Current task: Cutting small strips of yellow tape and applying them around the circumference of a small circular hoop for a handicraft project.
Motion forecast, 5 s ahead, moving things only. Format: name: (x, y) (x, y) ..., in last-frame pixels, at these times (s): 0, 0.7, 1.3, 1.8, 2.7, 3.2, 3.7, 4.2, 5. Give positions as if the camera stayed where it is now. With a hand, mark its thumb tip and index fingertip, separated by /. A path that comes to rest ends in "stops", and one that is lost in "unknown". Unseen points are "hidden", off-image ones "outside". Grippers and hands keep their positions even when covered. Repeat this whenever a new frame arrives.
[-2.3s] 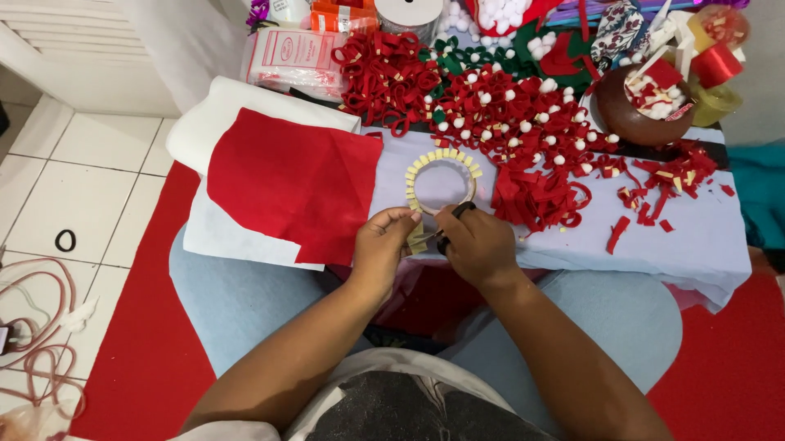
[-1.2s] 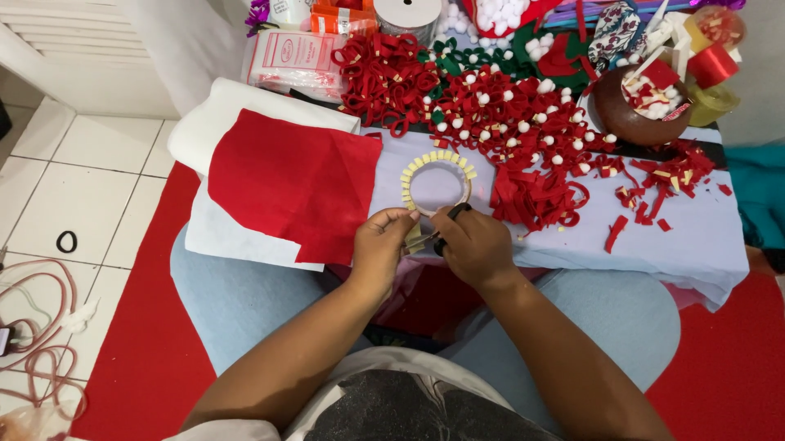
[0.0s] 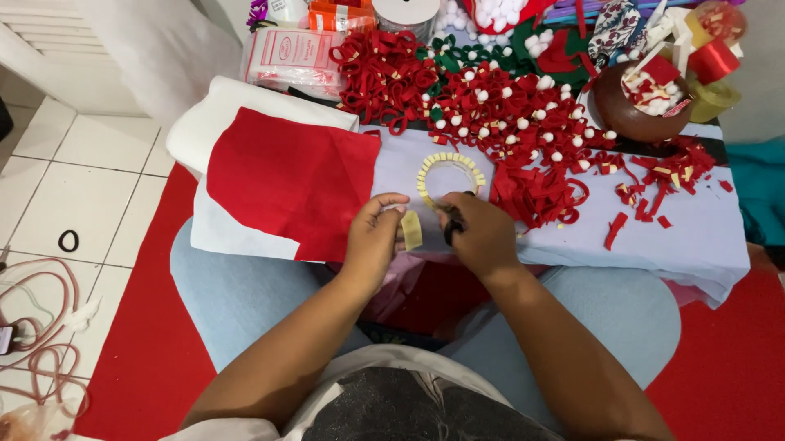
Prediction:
black-handled scissors: (449, 220) (455, 230) (484, 225) (473, 253) (471, 265) (471, 266) (472, 269) (465, 261) (473, 248)
strip of yellow tape: (412, 229) (429, 243) (441, 256) (420, 250) (427, 270) (426, 270) (425, 271) (419, 276) (423, 266)
left hand: (401, 209)/(408, 198) (415, 225)/(429, 203) (441, 236)/(447, 227) (414, 226)/(422, 222) (420, 246)/(433, 242) (422, 249)/(433, 241) (422, 251)/(433, 242) (423, 253)/(432, 238) (421, 242)/(435, 207)
right hand: (439, 216)/(443, 204) (433, 239)/(436, 211) (451, 232)/(467, 215) (460, 278)/(464, 258) (464, 296)/(461, 272) (462, 294)/(462, 273) (466, 294)/(462, 274) (463, 293)/(464, 275) (460, 272)/(461, 252)

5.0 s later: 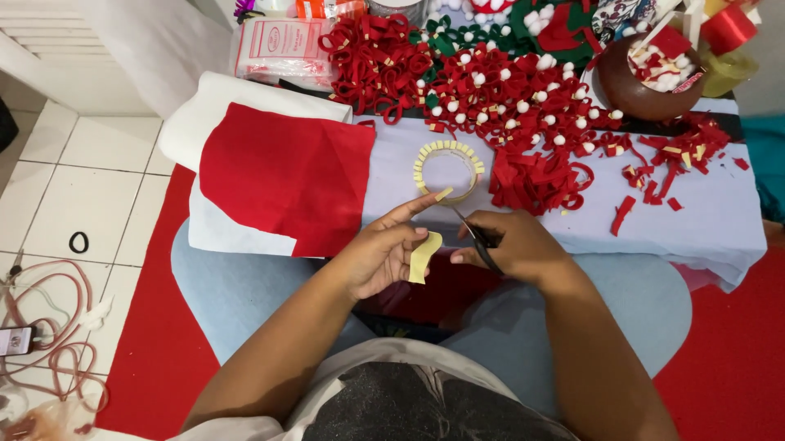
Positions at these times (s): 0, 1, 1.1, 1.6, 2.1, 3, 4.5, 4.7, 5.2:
black-handled scissors: (473, 235) (472, 233) (470, 232) (457, 226) (451, 232) (450, 239) (493, 210) stops
strip of yellow tape: (422, 256) (422, 253) (420, 251) (394, 222) hidden hidden (416, 279) (417, 282) (412, 274)
left hand: (419, 232)/(432, 195) (419, 228)/(433, 194) (418, 229)/(431, 195) (394, 195)/(388, 166) (423, 178)/(393, 130) (423, 186)/(393, 132) (432, 258)/(448, 214) (433, 261)/(450, 217) (423, 253)/(439, 207)
right hand: (460, 261)/(461, 240) (455, 251)/(456, 237) (452, 252)/(453, 237) (446, 245)/(458, 236) (461, 244)/(454, 234) (445, 250)/(457, 248) (461, 218)/(474, 201) stops

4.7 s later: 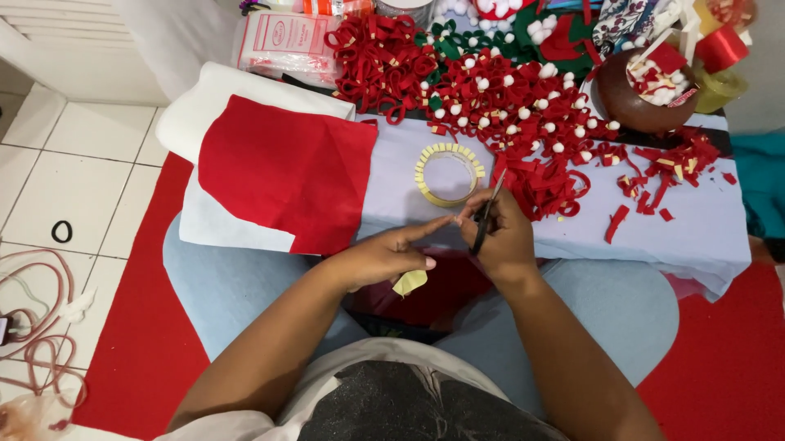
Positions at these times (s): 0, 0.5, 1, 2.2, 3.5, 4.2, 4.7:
black-handled scissors: (489, 209) (492, 209) (489, 207) (463, 169) (510, 186) (442, 219) (429, 224)
strip of yellow tape: (411, 281) (406, 273) (411, 279) (418, 267) (414, 238) (394, 224) (391, 219)
left hand: (428, 260)/(446, 216) (418, 251)/(434, 207) (428, 257)/(444, 213) (429, 243)/(437, 207) (416, 209)/(420, 208) (399, 197)/(401, 196) (396, 193)/(399, 194)
right hand: (457, 221)/(470, 202) (459, 219)/(471, 201) (459, 217)/(472, 200) (440, 195)/(447, 167) (479, 191)/(494, 164) (452, 222)/(437, 208) (442, 210)/(423, 205)

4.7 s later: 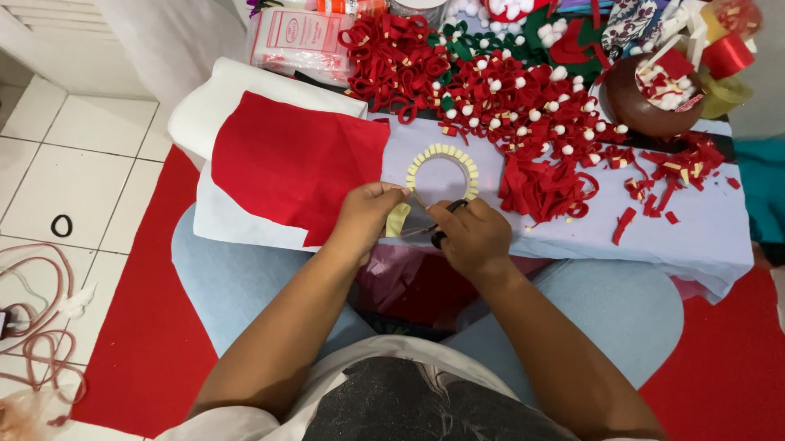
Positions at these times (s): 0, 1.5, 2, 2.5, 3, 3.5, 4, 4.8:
black-handled scissors: (437, 224) (434, 227) (449, 214) (542, 177) (535, 187) (518, 201) (477, 237) (475, 231)
strip of yellow tape: (397, 219) (403, 222) (392, 226) (402, 235) (414, 225) (408, 229) (432, 252) (435, 248)
left hand: (403, 193)/(405, 195) (412, 195)/(408, 196) (393, 193)/(399, 200) (402, 207)/(408, 205) (406, 225)/(416, 195) (406, 213)/(413, 197) (438, 236)/(444, 221) (435, 230)/(441, 215)
right hand: (449, 211)/(431, 205) (452, 214)/(426, 208) (445, 215)/(441, 196) (539, 164)/(520, 157) (494, 201)/(502, 179) (484, 202)/(500, 188) (445, 241)/(457, 217) (449, 231)/(456, 220)

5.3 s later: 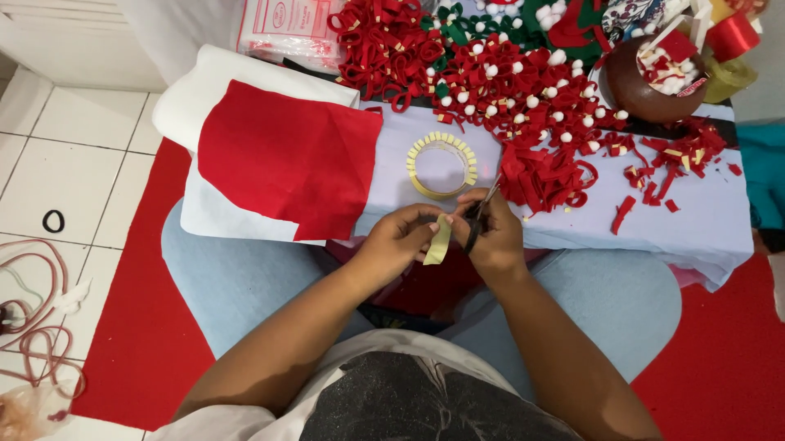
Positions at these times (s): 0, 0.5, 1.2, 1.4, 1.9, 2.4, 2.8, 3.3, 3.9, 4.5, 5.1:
black-handled scissors: (480, 212) (486, 224) (479, 257) (480, 257) (476, 255) (482, 249) (481, 249) (470, 230) (455, 234) stops
strip of yellow tape: (439, 240) (434, 247) (433, 257) (434, 261) (430, 279) (434, 256) (421, 250) (419, 253) (425, 255) (429, 253) (435, 260)
left hand: (435, 225)/(444, 213) (432, 235)/(441, 218) (434, 248)/(443, 227) (437, 251)/(445, 230) (437, 256)/(448, 236) (434, 240)/(440, 224) (425, 221)/(426, 227) (429, 225)/(433, 227) (435, 224)/(439, 229) (427, 219)/(436, 225) (434, 225)/(441, 229)
right hand: (447, 218)/(461, 203) (457, 232)/(464, 212) (467, 285)/(469, 263) (466, 285)/(468, 265) (459, 276)/(464, 254) (471, 273)/(471, 258) (469, 274)/(469, 259) (454, 256)/(455, 231) (442, 228)/(449, 222) (441, 233)/(449, 218) (440, 232)/(449, 213)

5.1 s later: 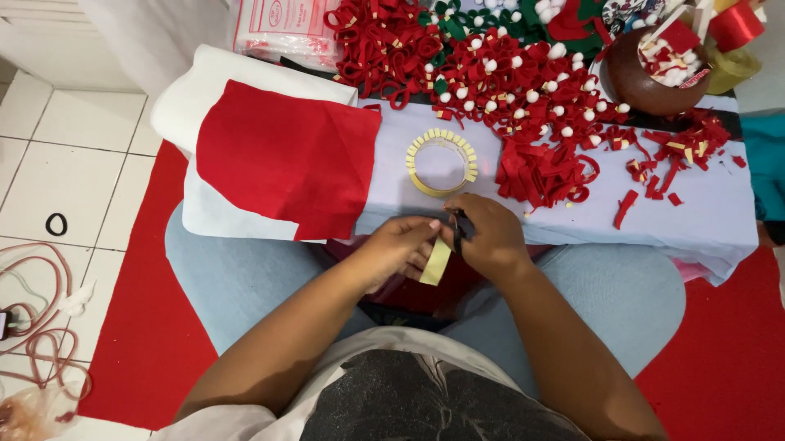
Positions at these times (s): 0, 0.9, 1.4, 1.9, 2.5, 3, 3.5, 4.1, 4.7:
black-handled scissors: (457, 227) (462, 258) (462, 258) (461, 257) (461, 257) (461, 256) (460, 254) (461, 264) (459, 262)
strip of yellow tape: (437, 258) (416, 252) (421, 259) (421, 259) (419, 258) (418, 260) (410, 262) (411, 260) (417, 263)
left hand: (434, 223)/(442, 227) (411, 218)/(425, 221) (418, 225)/(427, 228) (419, 224)/(429, 229) (417, 225)/(430, 229) (419, 232)/(428, 229) (411, 244)/(420, 226) (411, 240)/(421, 225) (414, 236)/(431, 224)
right hand: (441, 230)/(450, 211) (452, 286)/(451, 259) (450, 285)/(448, 257) (452, 283)/(445, 254) (450, 283)/(446, 257) (452, 283)/(449, 258) (453, 282)/(454, 259) (454, 295)/(456, 265) (449, 290)/(450, 259)

